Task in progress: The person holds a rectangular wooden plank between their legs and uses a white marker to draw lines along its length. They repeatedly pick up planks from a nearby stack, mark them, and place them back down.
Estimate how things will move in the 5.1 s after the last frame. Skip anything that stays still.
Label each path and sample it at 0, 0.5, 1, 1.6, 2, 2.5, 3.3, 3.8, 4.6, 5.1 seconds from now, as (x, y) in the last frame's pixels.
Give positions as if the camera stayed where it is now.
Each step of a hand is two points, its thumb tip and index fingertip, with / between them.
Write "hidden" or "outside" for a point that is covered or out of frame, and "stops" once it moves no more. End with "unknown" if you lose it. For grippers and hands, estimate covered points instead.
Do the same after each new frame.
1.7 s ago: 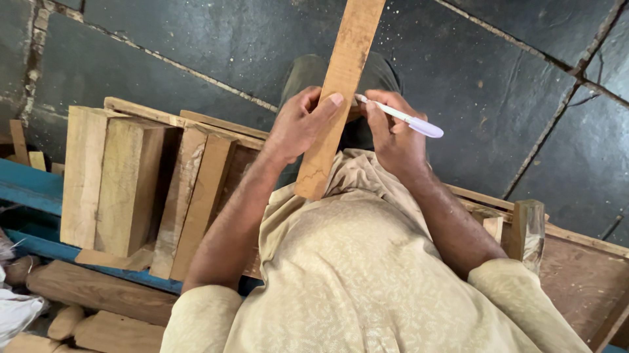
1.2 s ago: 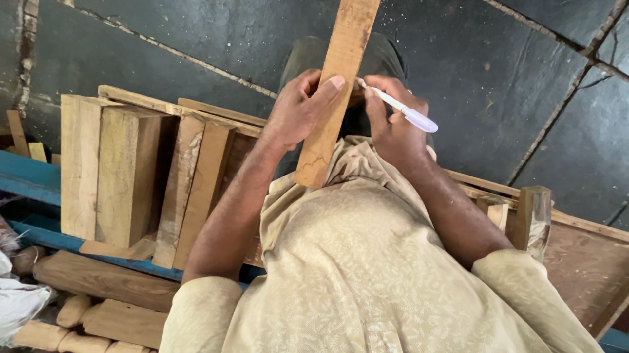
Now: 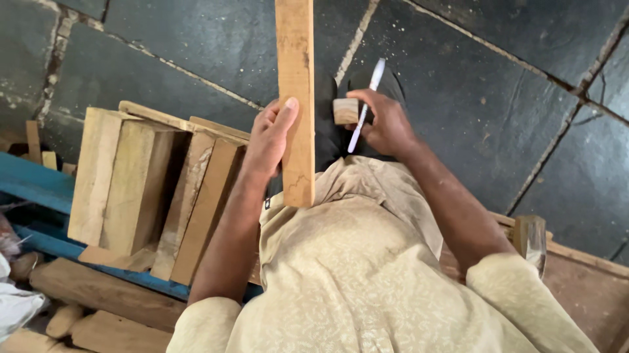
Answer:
long flat wooden plank: (297, 88) (324, 88) (324, 87) (324, 88) (325, 90) (326, 93) (274, 84) (238, 77) (333, 84) (270, 93)
white marker pen: (366, 106) (363, 111) (403, 111) (386, 113) (383, 109) (384, 109) (363, 102) (526, 197) outside outside
smooth square wooden baton: (345, 111) (344, 107) (345, 108) (345, 108) (345, 108) (345, 108) (348, 94) (537, 82) outside (593, 329)
left hand: (293, 101)/(306, 107) (321, 103)/(328, 104) (323, 102)/(330, 104) (323, 104)/(331, 105) (324, 102)/(332, 102) (325, 101)/(334, 103) (273, 101)/(286, 107) (241, 101)/(254, 103) (327, 89)/(330, 98) (274, 114)/(268, 115)
right hand: (349, 125)/(349, 96) (337, 126)/(348, 101) (390, 104)/(383, 83) (363, 104)/(357, 96) (358, 102)/(356, 94) (357, 102)/(355, 93) (332, 105)/(352, 84) outside outside (602, 255)/(628, 257)

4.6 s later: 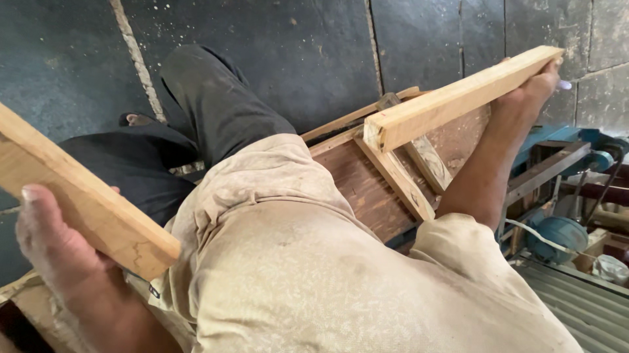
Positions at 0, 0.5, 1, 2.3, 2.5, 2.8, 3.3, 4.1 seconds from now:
long flat wooden plank: (44, 178) (1, 230) outside outside outside outside (3, 223) (76, 179)
white marker pen: (563, 85) (457, 112) (146, 173) (5, 349) outside (8, 308) (136, 145) (142, 129)
smooth square wooden baton: (462, 96) (456, 162) hidden hidden hidden hidden (364, 134) (364, 134)
rough-edged wooden baton: hidden hidden outside outside outside outside (96, 174) (122, 160)
left hand: (28, 198)/(71, 185) (28, 248)/(35, 246) outside outside outside outside (41, 264)/(44, 230) (86, 198)/(88, 176)
right hand: (564, 61)/(543, 49) (424, 107)/(438, 95) (149, 200)/(144, 189) outside outside outside (108, 184)/(91, 141) (116, 174)/(108, 136)

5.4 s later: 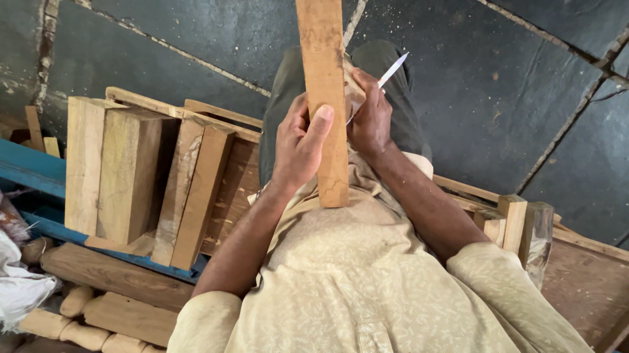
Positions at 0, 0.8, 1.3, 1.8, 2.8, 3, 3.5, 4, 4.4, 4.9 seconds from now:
long flat wooden plank: (325, 86) (335, 79) (343, 66) (347, 55) (328, 48) (285, 47) (256, 54) (305, 49) (305, 52) (315, 57)
white marker pen: (381, 82) (378, 96) (377, 96) (392, 118) (404, 122) (399, 133) (371, 121) (374, 101) (364, 95) (357, 95)
rough-edged wooden baton: (353, 93) (355, 103) (357, 106) (355, 101) (350, 78) (350, 78) (330, 73) (339, 84) stops
left hand: (327, 109)/(326, 93) (330, 105)/(331, 89) (334, 106)/(331, 86) (335, 106)/(331, 81) (315, 103)/(325, 87) (282, 105)/(300, 105) (256, 103)/(274, 100) (297, 90)/(309, 74) (299, 88)/(310, 72) (309, 90)/(316, 77)
right hand: (334, 100)/(359, 72) (335, 112)/(360, 80) (349, 113)/(362, 81) (374, 112)/(374, 95) (385, 121)/(391, 99) (368, 137)/(384, 108) (328, 137)/(354, 101) (330, 113)/(359, 80) (326, 109)/(352, 64) (327, 107)/(346, 67)

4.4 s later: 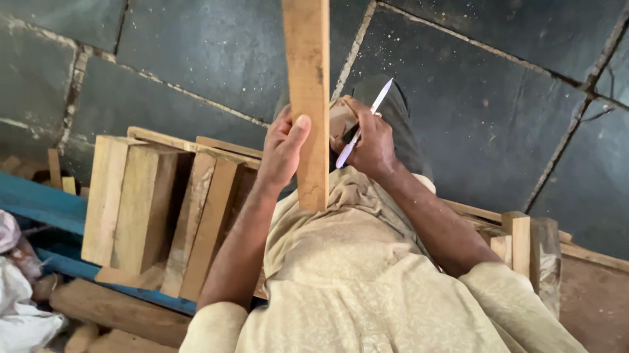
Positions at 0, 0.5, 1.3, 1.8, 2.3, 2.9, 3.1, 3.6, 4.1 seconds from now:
long flat wooden plank: (310, 88) (319, 93) (327, 89) (333, 94) (333, 97) (329, 104) (330, 103) (330, 97) (329, 94)
white marker pen: (365, 124) (359, 124) (393, 129) (382, 148) (375, 146) (382, 141) (381, 140) (369, 174) (399, 93)
left hand: (306, 118)/(315, 105) (315, 120)/(321, 110) (322, 115)/(325, 106) stops
right hand: (331, 137)/(352, 97) (332, 136)/(347, 101) (381, 128)/(379, 106) (364, 136)/(364, 119) (355, 133)/(357, 119) (357, 127)/(357, 117) (357, 127)/(356, 116) (349, 156)/(349, 145) (364, 89)/(360, 84)

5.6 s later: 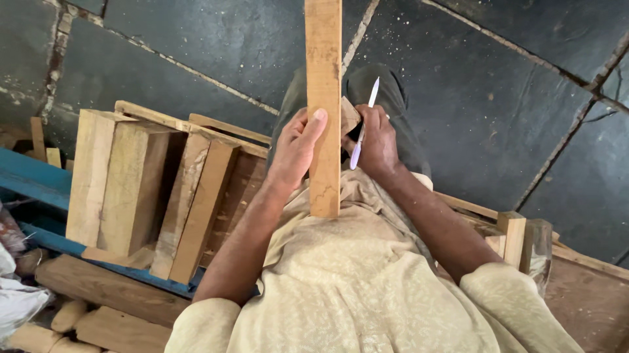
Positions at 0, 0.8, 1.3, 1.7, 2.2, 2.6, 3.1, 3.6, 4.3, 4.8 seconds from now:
long flat wooden plank: (324, 94) (328, 95) (329, 98) (328, 101) (332, 99) (331, 95) (279, 86) (273, 82) (310, 32) (340, 53)
white marker pen: (365, 124) (407, 120) (391, 124) (391, 121) (390, 143) (389, 122) (366, 117) (369, 93) (354, 143) (330, 139)
rough-edged wooden baton: (349, 116) (351, 119) (351, 119) (351, 119) (351, 119) (351, 119) (343, 111) (305, 26) (335, 93) (374, 140)
left hand: (321, 113)/(332, 114) (324, 113)/(333, 111) (325, 114)/(335, 112) (326, 114)/(335, 111) (329, 115)/(338, 114) (328, 115)/(338, 112) (276, 103)/(293, 111) (265, 78)/(290, 83) (302, 61)/(339, 62) (323, 96)/(343, 106)
right hand: (342, 138)/(359, 108) (384, 112)/(379, 96) (363, 116)/(362, 104) (362, 115)/(361, 104) (358, 141)/(356, 134) (360, 117)/(360, 108) (333, 135)/(362, 99) (326, 118)/(347, 78) (327, 144)/(338, 127) (300, 166)/(309, 139)

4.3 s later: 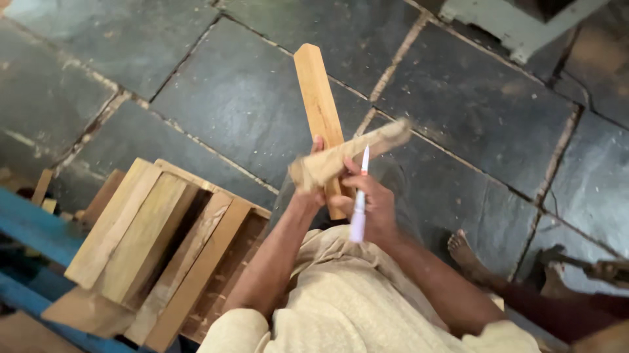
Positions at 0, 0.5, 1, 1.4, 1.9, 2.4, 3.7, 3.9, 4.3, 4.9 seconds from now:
long flat wooden plank: (322, 123) (342, 138) (301, 120) (326, 118) (289, 118) (327, 156) (315, 139) stops
white marker pen: (361, 194) (344, 188) (346, 207) (406, 129) (389, 141) (365, 171) (367, 169) (364, 174) (377, 186) (375, 176)
rough-edged wooden baton: (349, 155) (379, 186) (360, 161) (369, 165) (370, 144) (351, 170) (350, 162) (349, 167) (356, 187) (361, 165)
left hand: (315, 141)/(342, 144) (328, 168)/(344, 176) (308, 174)/(335, 165) (347, 195)/(353, 142) (308, 156)/(307, 143) (321, 168)/(332, 166) (315, 165)/(325, 155) (316, 165)/(325, 153) (304, 147)/(325, 139) (306, 139)/(334, 144)
right hand: (339, 195)/(348, 182) (320, 208)/(328, 187) (313, 214)/(329, 199) (377, 120)/(390, 103) (354, 157)/(371, 125) (340, 178)/(356, 155) (334, 171)/(357, 151) (331, 181)/(356, 158) (347, 210)/(364, 185) (340, 182)/(363, 158)

